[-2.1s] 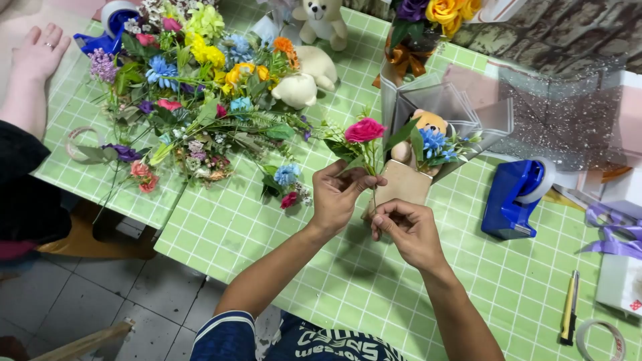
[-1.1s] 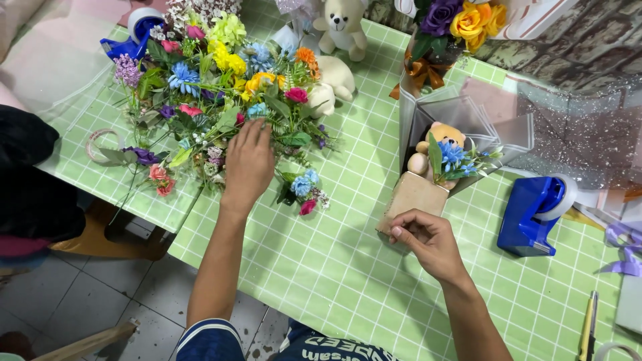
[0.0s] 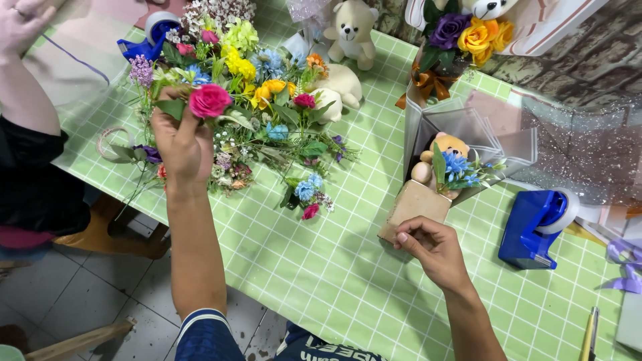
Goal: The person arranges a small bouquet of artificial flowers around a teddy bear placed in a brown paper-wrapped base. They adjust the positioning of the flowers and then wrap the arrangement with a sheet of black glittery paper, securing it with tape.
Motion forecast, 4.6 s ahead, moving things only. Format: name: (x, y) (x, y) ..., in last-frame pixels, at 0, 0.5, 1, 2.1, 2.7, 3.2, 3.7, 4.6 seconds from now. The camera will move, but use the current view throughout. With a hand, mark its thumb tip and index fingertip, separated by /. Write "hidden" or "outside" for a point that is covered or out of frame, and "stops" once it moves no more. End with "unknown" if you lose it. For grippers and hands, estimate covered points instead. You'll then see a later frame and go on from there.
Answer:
pink rose sprig with white fern and pale blossoms: (204, 104) (371, 181) (444, 177) (457, 187) (484, 182) (487, 187) (538, 173) (501, 212)
left hand: (192, 99)/(192, 94) (364, 174)/(384, 177) (407, 209)/(430, 214) (433, 215)/(432, 215) (439, 209)/(436, 189) (425, 186)/(425, 175) (421, 189)/(399, 155) (434, 226)/(425, 187)
right hand: (398, 235)/(396, 233) (401, 241)/(387, 230) (419, 229)/(413, 223) (428, 228)/(428, 227) (442, 216)/(441, 218) (450, 216)/(450, 216) (482, 206)/(482, 210) (459, 247)/(468, 243)

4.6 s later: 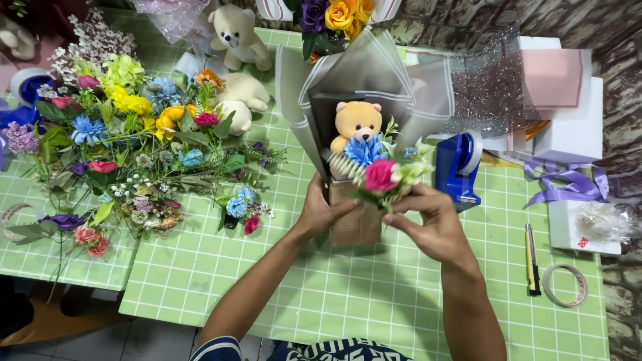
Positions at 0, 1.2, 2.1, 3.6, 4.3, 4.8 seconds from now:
pink rose sprig with white fern and pale blossoms: (383, 179) (322, 201) (317, 238) (327, 257) (328, 256) (331, 255)
teddy bear bouquet with brown base and grey wrap: (358, 150) (366, 159) (367, 160) (379, 166) stops
left hand: (358, 205)/(342, 170) (369, 211)/(358, 212) (370, 222)/(342, 174) (330, 194)/(357, 164) (349, 197)/(354, 173) (371, 221)/(352, 164)
right hand: (378, 219)/(383, 212) (361, 210)/(359, 212) (365, 221)/(360, 223) (374, 230)/(373, 239) (368, 227)/(364, 231) (374, 224)/(374, 229)

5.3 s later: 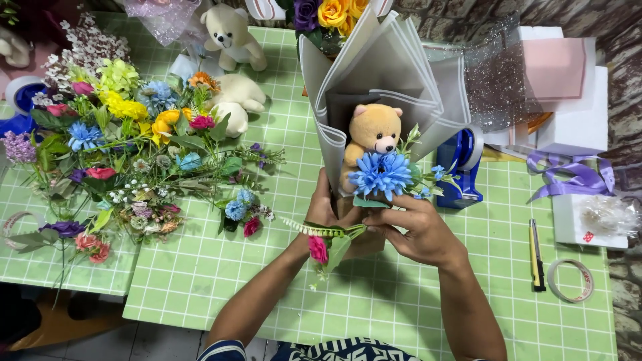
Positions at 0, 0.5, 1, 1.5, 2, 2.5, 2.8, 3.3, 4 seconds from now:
pink rose sprig with white fern and pale blossoms: (323, 246) (329, 250) (324, 231) (316, 223) (313, 228) (333, 256) (337, 255) (356, 260) (553, 193)
teddy bear bouquet with brown base and grey wrap: (372, 163) (359, 166) (351, 178) (339, 183) (338, 182) (338, 181) (342, 182) (354, 169) (370, 160)
left hand: (365, 202)/(350, 172) (353, 199)/(334, 165) (345, 183)/(341, 179) (345, 190)/(342, 192) (339, 185)/(338, 186) (322, 188)/(301, 194) (346, 219)/(322, 215) (345, 215)/(322, 180) (366, 203)/(343, 180)
right hand: (371, 224)/(365, 225) (375, 222)/(369, 224) (358, 209)/(356, 215) (351, 211)/(351, 214) (348, 215)/(348, 218) (364, 231)/(362, 231) (371, 233)/(367, 234) (391, 230)/(386, 231) (457, 217)/(458, 211)

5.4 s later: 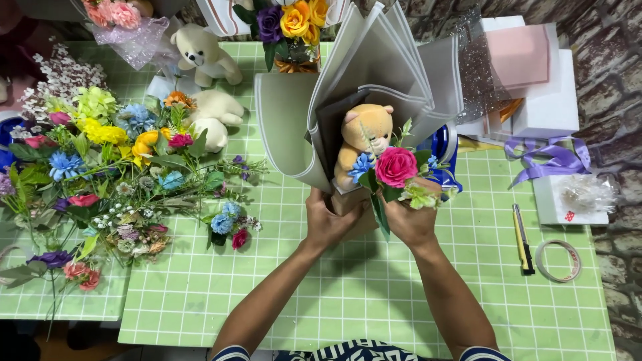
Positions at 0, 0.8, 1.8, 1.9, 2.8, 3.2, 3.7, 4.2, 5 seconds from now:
pink rose sprig with white fern and pale blossoms: (398, 173) (383, 140) (339, 136) (338, 140) (338, 147) (338, 147) (348, 145) (335, 149) (335, 151)
teddy bear bouquet with brown base and grey wrap: (361, 158) (353, 157) (352, 155) (351, 155) stops
left hand: (364, 204)/(339, 175) (366, 203)/(339, 173) (361, 196)/(333, 178) (357, 193)/(331, 177) (351, 194)/(329, 173) (340, 183)/(328, 167) (353, 197)/(330, 174) (349, 193)/(325, 172) (350, 199)/(330, 180)
right hand: (372, 174)/(384, 200) (366, 171)/(371, 171) (351, 170)/(347, 169) (349, 175)/(348, 175) (346, 180)/(346, 177) (351, 179)/(359, 137) (353, 170)/(372, 152) (352, 184)/(364, 182) (342, 176)/(351, 165)

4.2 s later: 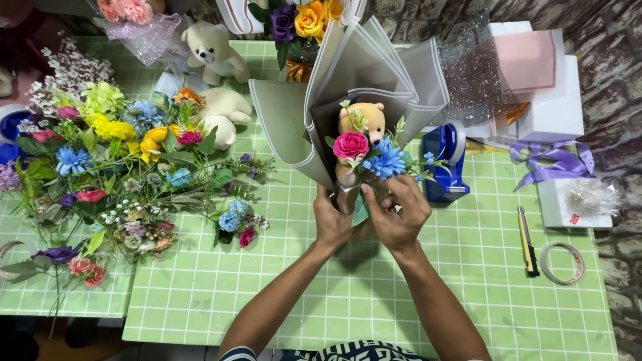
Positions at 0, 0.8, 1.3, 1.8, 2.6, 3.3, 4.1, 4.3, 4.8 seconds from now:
pink rose sprig with white fern and pale blossoms: (351, 148) (352, 151) (353, 145) (347, 150) (339, 156) (340, 152) (351, 162) (350, 172) (348, 172)
left hand: (362, 193)/(338, 172) (362, 199)/(342, 180) (370, 199)/(345, 173) (366, 196)/(339, 175) (356, 189)/(342, 168) (367, 189)/(345, 172) (367, 197)/(349, 182) stops
right hand: (366, 184)/(379, 182) (358, 176)/(367, 164) (358, 171)/(365, 170) (355, 173)/(367, 187) (359, 176)/(355, 172) (361, 173)/(357, 176) (373, 182)/(362, 181) (374, 189)/(365, 194) (369, 183)/(365, 184)

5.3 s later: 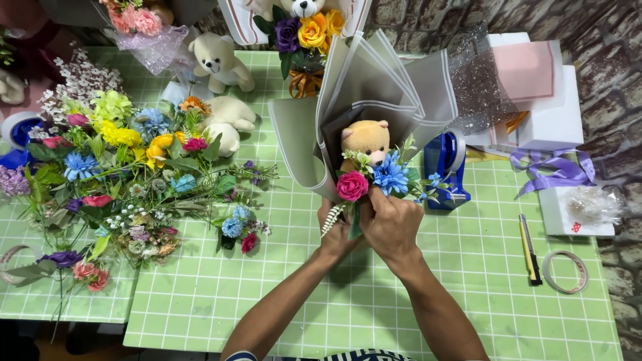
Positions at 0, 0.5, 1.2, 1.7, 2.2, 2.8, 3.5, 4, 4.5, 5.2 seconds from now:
pink rose sprig with white fern and pale blossoms: (352, 188) (336, 176) (342, 185) (341, 180) (326, 165) (339, 179) (347, 203) (309, 157) (332, 171) (352, 170)
teddy bear bouquet with brown base and grey wrap: (363, 172) (353, 165) (360, 169) (358, 165) (347, 157) (357, 166) (370, 176) (337, 150) (358, 162) (355, 162)
left hand: (364, 199)/(349, 186) (365, 206)/(347, 180) (359, 204)/(347, 180) (369, 210)/(346, 177) (349, 198)/(327, 166) (336, 194)/(336, 185) (353, 204)/(343, 205) (342, 178)/(326, 181) (352, 189)/(339, 163) (343, 183)/(351, 171)
right hand: (373, 199)/(370, 206) (378, 192)/(379, 211) (360, 197)/(387, 223) (357, 189)/(374, 218) (341, 216)/(354, 187) (368, 220)/(374, 216) (343, 183)/(349, 187) (371, 209)/(379, 209) (364, 188)/(398, 151) (357, 187)/(361, 179)

